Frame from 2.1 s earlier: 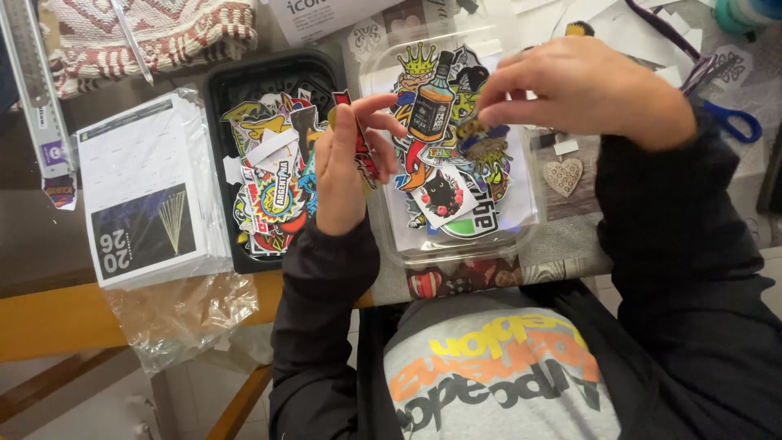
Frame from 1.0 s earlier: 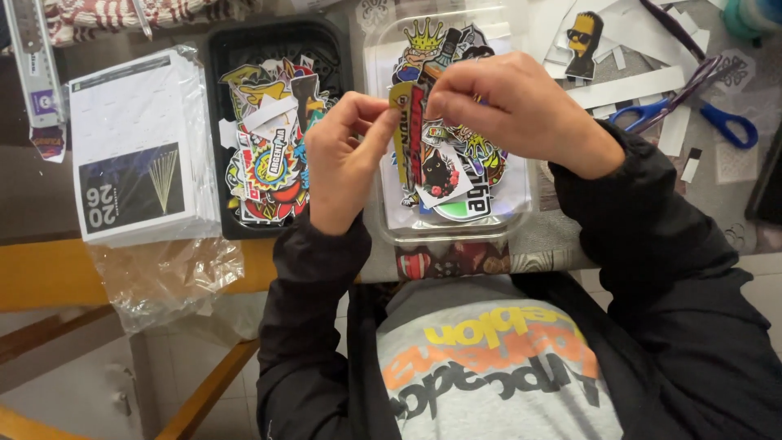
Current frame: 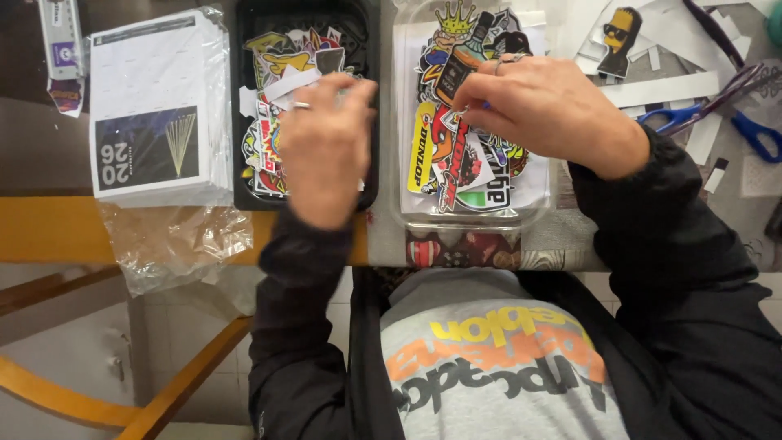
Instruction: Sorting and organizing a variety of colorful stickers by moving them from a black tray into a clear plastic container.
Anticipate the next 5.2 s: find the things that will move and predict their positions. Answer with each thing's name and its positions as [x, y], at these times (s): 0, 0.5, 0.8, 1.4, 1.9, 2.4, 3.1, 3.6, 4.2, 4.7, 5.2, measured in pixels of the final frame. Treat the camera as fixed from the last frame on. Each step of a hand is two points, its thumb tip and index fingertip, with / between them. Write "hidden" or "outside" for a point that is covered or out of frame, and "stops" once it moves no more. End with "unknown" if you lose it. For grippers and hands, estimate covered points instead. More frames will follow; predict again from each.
Red Bull sticker: hidden hidden [279, 62] [296, 78] [295, 85] [317, 48] [441, 50] [440, 59] [464, 93] [510, 127] [477, 170]
white globe sticker: hidden hidden [297, 90] [301, 99] [305, 99] [355, 73] [512, 68] [509, 102] stops
black and white Argentina sticker: [297, 127] [297, 127] [297, 127] hidden hidden hidden [441, 108] [448, 114] [454, 136] [441, 165] [439, 183]
left hand: [362, 111]/[364, 84] [277, 83]/[273, 80] [259, 84]/[259, 74] [305, 117]/[274, 70] [284, 106]/[275, 90] [337, 81]/[330, 69] [450, 79]/[466, 67] [452, 78]/[473, 87] [467, 103]/[478, 87] [447, 139]/[457, 125] [375, 136]/[389, 112]
right hand: [464, 117]/[468, 104] [466, 118]/[469, 101] [468, 111]/[470, 96] [468, 110]/[470, 94] [471, 108]/[471, 91] [473, 90]/[479, 78] [524, 36]/[521, 32] [521, 59]/[500, 61] [493, 67]/[487, 44] [512, 98]/[523, 96] [485, 164]/[466, 144]

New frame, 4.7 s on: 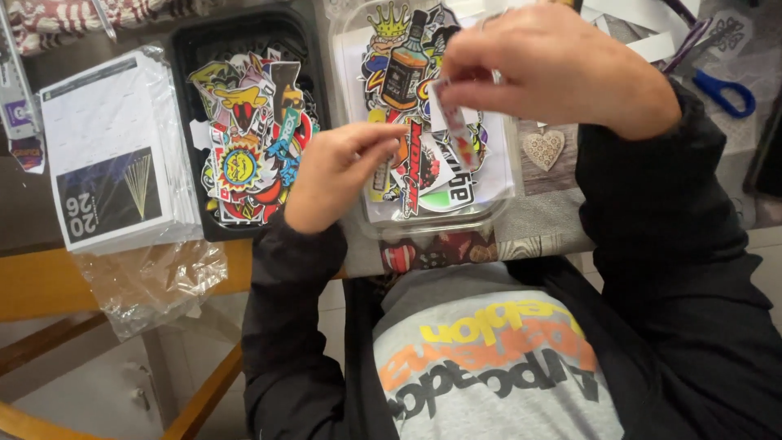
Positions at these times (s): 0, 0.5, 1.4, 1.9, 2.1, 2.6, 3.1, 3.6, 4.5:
Red Bull sticker: [455, 125] [435, 170] stops
black and white Argentina sticker: [397, 171] [398, 189] stops
bunch of colorful stickers: hidden [228, 107] [239, 93] [202, 78] [177, 62] [142, 51] [377, 58] [356, 67] [314, 42]
striped top hat character sticker: hidden hidden hidden hidden [212, 50] [300, 39] [415, 26] [416, 3] [408, 72]
green Monster logo sticker: hidden hidden hidden hidden hidden hidden [443, 70] [417, 47] outside
yellow-beaked cartoon duck sticker: [242, 103] [242, 103] [239, 98] [190, 86] [161, 79] [36, 49] [324, 53] [307, 62] [265, 56]
white Beatles sticker: hidden hidden hidden hidden hidden hidden [368, 33] [349, 37] [291, 19]
Powerpuff girl sticker: hidden hidden hidden hidden hidden hidden [386, 73] [367, 74] [323, 47]
red and green helmet sticker: hidden hidden hidden hidden hidden hidden [407, 103] [390, 94] [351, 62]
left hand: [396, 145]/[405, 129] [323, 153]/[331, 128] [244, 119]/[232, 80] [184, 84]/[180, 61] [139, 61]/[132, 40] [108, 31]/outside [359, 63]/[348, 37] [339, 65]/[328, 43] [296, 52]/[276, 29]
right hand: [450, 96]/[463, 92] [439, 164]/[419, 146] [448, 152]/[417, 125] [447, 149]/[417, 118] [447, 147]/[417, 118] [433, 122]/[409, 87] [428, 28]/[416, 31] outside/[422, 3] [439, 15]/outside

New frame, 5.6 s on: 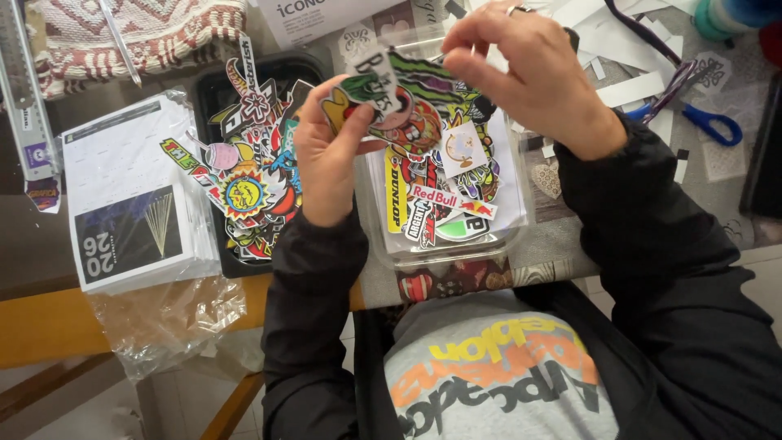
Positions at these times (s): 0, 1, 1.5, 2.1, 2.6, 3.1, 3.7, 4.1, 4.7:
bunch of colorful stickers: [384, 108] [381, 110] [381, 117] [387, 116] [366, 98] [369, 101] [373, 104] [371, 103] [385, 109]
green Monster logo sticker: [428, 81] [442, 71] [445, 43] [454, 77] [461, 103] stops
purple lettering sticker: [430, 88] [453, 91] [400, 97] [409, 100] [468, 23] [445, 70] [440, 71] stops
yellow-beaked cartoon duck sticker: [335, 110] [339, 110] [338, 107] [343, 110] [319, 104] [322, 106] [325, 108] [323, 108] [339, 108]
white Beatles sticker: [376, 83] [377, 81] [371, 65] [381, 66] [356, 73] [359, 74] [362, 75] [361, 75] [381, 80]
Powerpuff girl sticker: [393, 111] [391, 116] hidden hidden [376, 100] [379, 103] [382, 104] [381, 104] [395, 112]
red and green helmet sticker: [415, 127] [412, 133] [409, 135] [414, 138] [400, 121] [403, 122] [405, 125] [404, 125] [415, 133]
left hand: [367, 110]/[355, 86] [370, 110]/[353, 86] [366, 109]/[352, 84] [372, 109]/[358, 84] [349, 101]/[331, 78] [353, 100]/[332, 78] [357, 102]/[337, 80] [355, 101]/[335, 79] [371, 109]/[354, 84]
right hand: [447, 57]/[451, 50] [457, 47]/[451, 45] [483, 27]/[471, 26] [432, 85]/[439, 69] [494, 15]/[504, 38] [459, 86]/[455, 83] [471, 116]/[442, 108] [468, 113]/[450, 91] [442, 71]/[442, 60]

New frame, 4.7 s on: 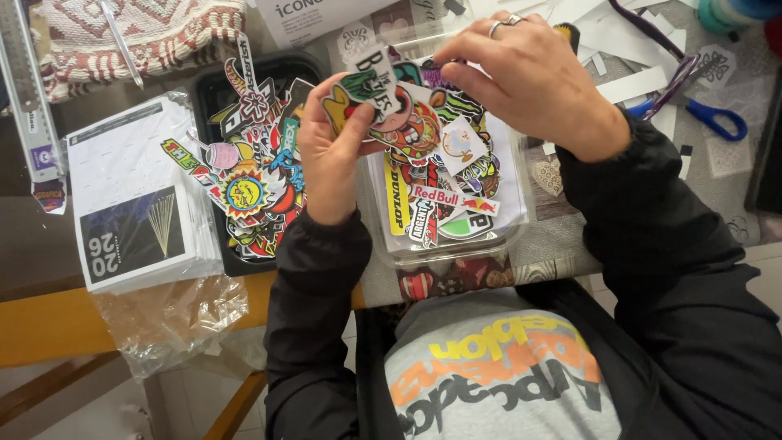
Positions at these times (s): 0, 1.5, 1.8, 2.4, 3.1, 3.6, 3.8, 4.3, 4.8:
bunch of colorful stickers: [384, 108] [390, 106] [396, 113] [398, 114] [374, 113] [383, 117] [395, 125] [415, 142] [404, 134]
yellow-beaked cartoon duck sticker: [337, 108] [382, 102] [388, 107] [408, 118] [460, 58] [446, 67] stops
white Beatles sticker: [379, 78] [356, 74] [365, 75] [380, 78] [345, 78] [356, 77] [379, 81] [426, 81] [457, 64]
Powerpuff girl sticker: [393, 110] hidden hidden hidden [369, 118] [378, 123] [391, 127] [414, 128] [404, 118]
red and green helmet sticker: [414, 131] [418, 129] [424, 132] [427, 141] [398, 129] [406, 136] [420, 143] [440, 163] [429, 153]
left hand: [369, 108]/[352, 83] [375, 113]/[387, 90] [388, 117]/[395, 98] [365, 106]/[399, 94] [367, 115]/[379, 116] [374, 120]/[361, 123] [398, 126]/[408, 98] [420, 137]/[419, 111] [408, 129]/[407, 103]
right hand: [440, 68]/[440, 57] [422, 114]/[400, 63] [417, 89]/[428, 50] [412, 116]/[414, 84] [470, 61]/[455, 47] [461, 35]/[465, 9] [442, 48]/[447, 37] [427, 83]/[462, 85] [460, 54]/[492, 66]

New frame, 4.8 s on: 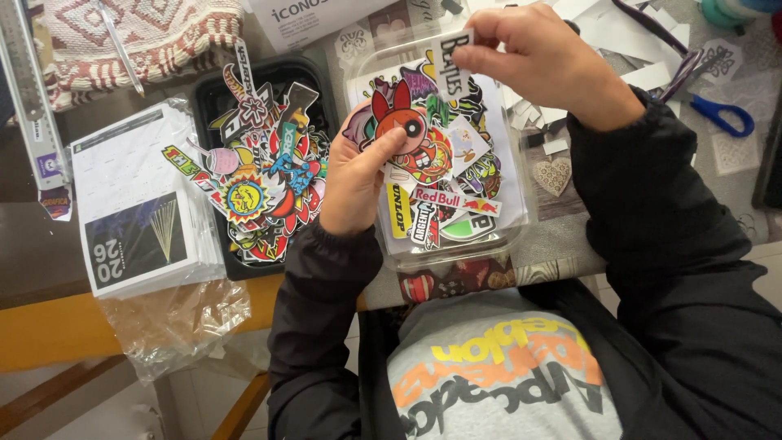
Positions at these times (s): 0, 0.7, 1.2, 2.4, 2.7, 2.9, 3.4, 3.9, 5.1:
bunch of colorful stickers: [401, 137] [369, 122] [386, 123] [360, 115] [372, 120] [363, 119] [372, 117] [389, 121] [387, 120]
Powerpuff girl sticker: [400, 121] [360, 106] [376, 83] [455, 82] [455, 91] [456, 97] [456, 97] hidden hidden
red and green helmet sticker: [426, 155] [400, 126] [415, 118] [384, 106] [405, 110] [433, 53] [460, 75] stops
white cat sticker with text: hidden hidden hidden hidden hidden [376, 123] [386, 118] [397, 113] [393, 114]
white hourglass sticker: hidden hidden [397, 155] [374, 150] [383, 147] [388, 144] [403, 138] [420, 131] [417, 130]
left hand: [405, 132]/[404, 105] [366, 115]/[368, 88] [388, 123]/[377, 93] [364, 117]/[340, 87] [386, 123]/[358, 91] [378, 127]/[367, 86] [388, 127]/[361, 87] [412, 140]/[404, 98] [410, 137]/[408, 105]
right hand: [457, 54]/[490, 66] [426, 78]/[438, 72] [414, 99]/[454, 105] [445, 90]/[507, 80] [421, 104]/[447, 100] [454, 43]/[485, 60] [424, 76]/[451, 58] [418, 96]/[431, 75] [418, 86]/[410, 77]

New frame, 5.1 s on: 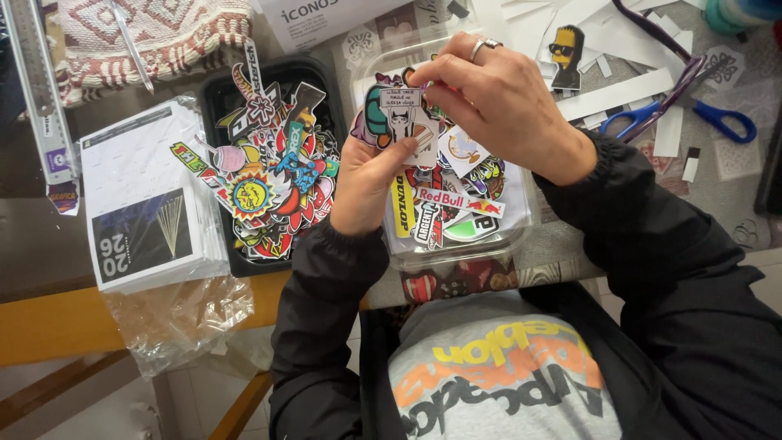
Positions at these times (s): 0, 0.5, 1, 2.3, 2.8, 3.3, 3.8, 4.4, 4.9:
white cat sticker with text: [401, 114] [399, 113] [397, 111] [541, 28] [544, 36] stops
white hourglass sticker: [423, 131] [423, 128] [424, 126] [401, 104] [400, 108] [399, 109] [402, 101] [417, 100] [424, 92]
left hand: [417, 137]/[415, 105] [416, 136]/[414, 103] [417, 136]/[412, 102] [416, 129]/[423, 100] [405, 132]/[407, 124] [403, 135]/[378, 138] [412, 129]/[416, 105] [409, 128]/[417, 112] [407, 128]/[420, 116]
right hand: [425, 87]/[417, 78] [423, 86]/[419, 79] [425, 86]/[423, 79] [525, 15]/[547, 24] [528, 27]/[540, 33] [488, 31]/[494, 31] [394, 113]/[406, 69] [412, 71]/[416, 78] [421, 66]/[427, 73]

